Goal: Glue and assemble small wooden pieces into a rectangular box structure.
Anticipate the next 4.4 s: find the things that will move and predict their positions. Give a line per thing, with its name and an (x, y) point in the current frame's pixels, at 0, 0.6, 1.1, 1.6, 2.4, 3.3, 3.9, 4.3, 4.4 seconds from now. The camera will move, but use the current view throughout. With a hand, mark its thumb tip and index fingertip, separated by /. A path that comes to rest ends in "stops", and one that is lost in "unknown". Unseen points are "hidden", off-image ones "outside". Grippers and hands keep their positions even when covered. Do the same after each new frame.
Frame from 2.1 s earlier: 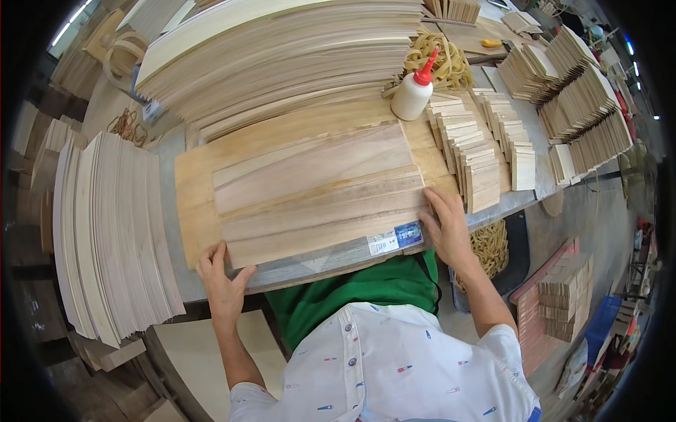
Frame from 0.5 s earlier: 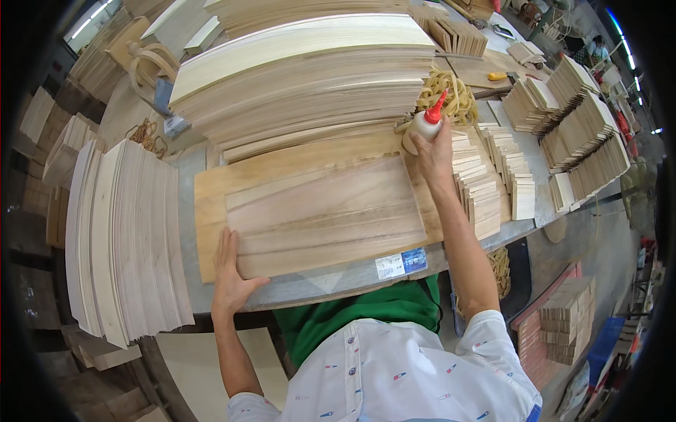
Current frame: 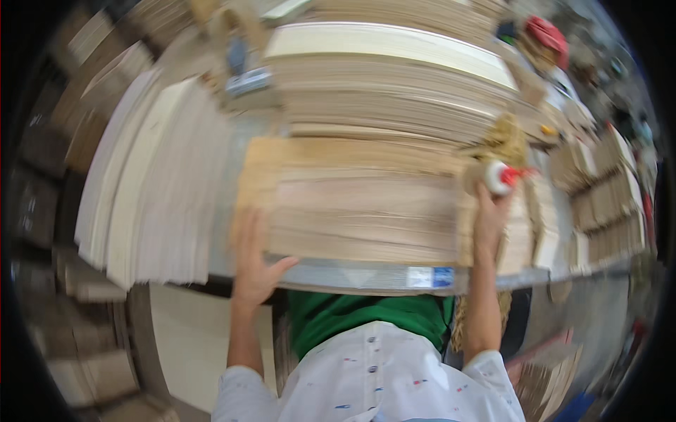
white glue bottle with red nozzle: (499, 177) (338, 225) (381, 203) (455, 196) (417, 200) (389, 147) (335, 134) stops
left hand: (300, 262)/(268, 212) (362, 241)/(329, 220) (386, 205)/(373, 188) (356, 266)/(353, 207) (417, 229)/(400, 181) (326, 267)/(324, 206) stops
right hand: (480, 182)/(504, 169) (348, 255)/(344, 195) (439, 214)/(422, 186) (485, 198)/(468, 183) (445, 203)/(424, 190) (395, 154)/(401, 133) (329, 139)/(343, 121) (321, 141)/(342, 124) (319, 141)/(341, 124)

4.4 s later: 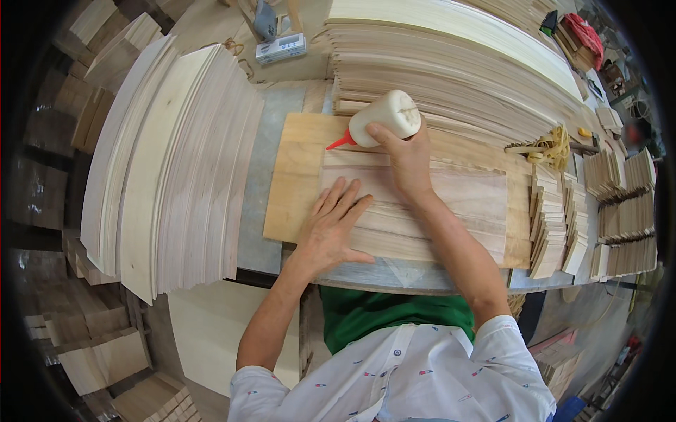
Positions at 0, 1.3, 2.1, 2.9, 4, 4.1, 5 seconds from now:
white glue bottle with red nozzle: (381, 120) (537, 189) (381, 171) (523, 209) (554, 201) (551, 196) (549, 229)
left hand: (368, 261)/(369, 198) (327, 243)/(318, 172) (330, 244)/(317, 172) (322, 241)/(313, 172) (400, 264)/(425, 205) unknown
right hand: (370, 126)/(391, 107) (545, 197)/(541, 174) (377, 180)/(394, 152) (523, 217)/(534, 196) (558, 202)/(561, 200) (555, 195)/(559, 196) (554, 230)/(558, 227)

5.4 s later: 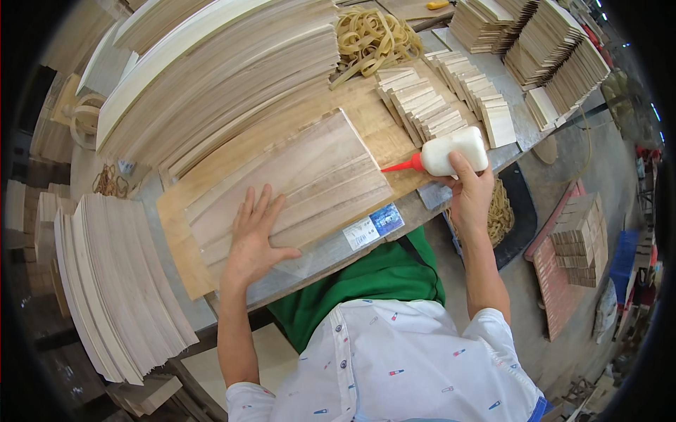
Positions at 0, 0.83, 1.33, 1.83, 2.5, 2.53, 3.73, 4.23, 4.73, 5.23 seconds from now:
white glue bottle with red nozzle: (450, 153) (304, 132) (183, 240) (174, 194) (232, 114) (246, 107) (357, 77) stops
right hand: (453, 152)/(462, 140) (307, 135)/(305, 105) (177, 261)/(171, 224) (164, 214)/(167, 175) (221, 118)/(228, 95) (238, 106)/(244, 88) (340, 154)/(335, 139) (381, 181)/(379, 168) (376, 186)/(371, 177) (358, 183)/(350, 173)

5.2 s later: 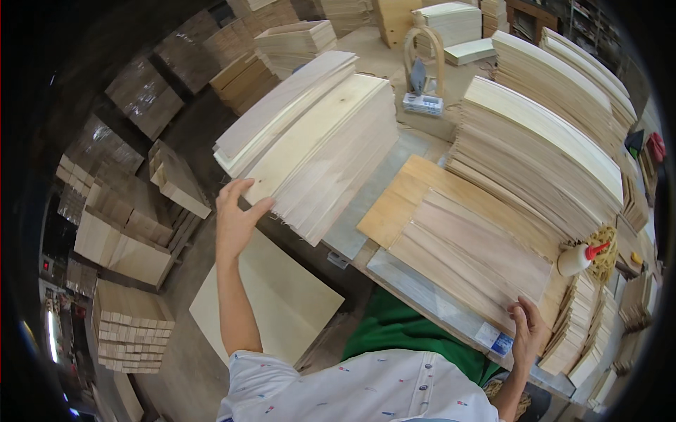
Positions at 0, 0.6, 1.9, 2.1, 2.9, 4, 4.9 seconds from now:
long thin pale plywood strip: (312, 129) (291, 124) (479, 254) (477, 255) (476, 256) (476, 256) (478, 262)
left hand: (269, 203)/(250, 182) (225, 194)/(214, 175) (408, 209)/(410, 202) (409, 211)/(412, 205) (403, 214)/(400, 211) (407, 212)/(406, 207) (467, 250)/(474, 246)
right hand: (518, 309)/(519, 299) (519, 304)/(521, 293) (550, 302)/(551, 295) (548, 298)/(552, 291) (547, 302)/(554, 295) (548, 303)/(553, 296) (555, 357)/(580, 359)

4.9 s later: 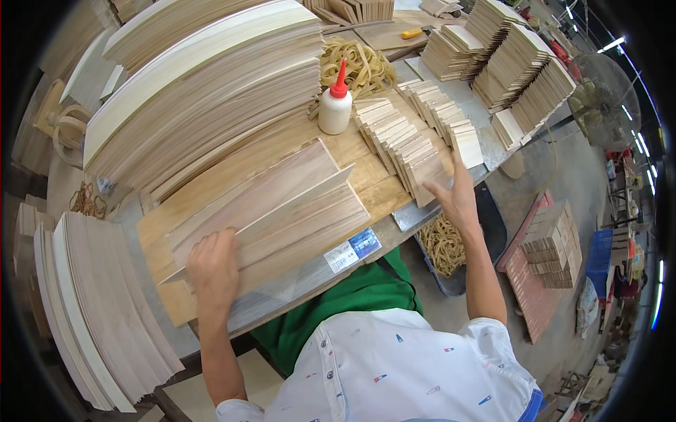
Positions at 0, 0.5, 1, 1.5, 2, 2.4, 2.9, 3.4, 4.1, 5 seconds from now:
small square wooden piece: (429, 179) (420, 184) (365, 188) stops
small square wooden piece: hidden hidden (424, 168) (424, 168) (422, 170) (435, 177) (226, 294) (178, 302) stops
left hand: (233, 244)/(233, 234) (233, 242)/(233, 233) (235, 243)/(234, 232) (234, 241)/(233, 228) (247, 259)/(230, 229) (332, 278)/(325, 255) (240, 318)/(214, 306) (185, 313)/(174, 306) (169, 314)/(137, 290) (230, 216)/(223, 184)
right hand: (429, 179)/(454, 151) (433, 190)/(435, 176) (371, 196)/(378, 175) (366, 199)/(370, 180) (417, 185)/(436, 153) (452, 180)/(455, 167) (403, 190)/(396, 166) (382, 177)/(374, 158) (394, 166)/(381, 150) (434, 178)/(425, 162)

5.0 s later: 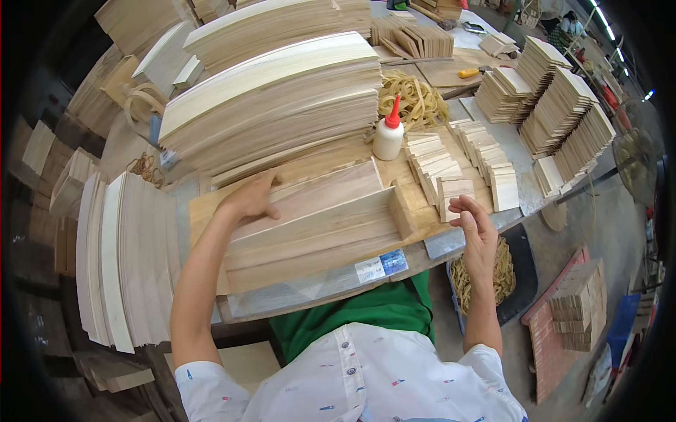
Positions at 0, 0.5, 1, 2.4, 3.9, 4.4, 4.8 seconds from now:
long pinkish wooden panel: (308, 192) (238, 125) (278, 210) (322, 233) (304, 245) (311, 237) (306, 233)
left hand: (278, 213)/(278, 184) (214, 186)/(208, 152) (313, 313)/(307, 280) (248, 297)/(241, 235) (219, 316)/(197, 250) (216, 304)/(196, 244) (171, 285)/(189, 266)
right hand: (465, 211)/(459, 196) (362, 270)/(352, 206) (407, 269)/(374, 194) (415, 250)/(398, 176) (415, 245)/(395, 180) (406, 244)/(391, 181) (441, 189)/(430, 177)

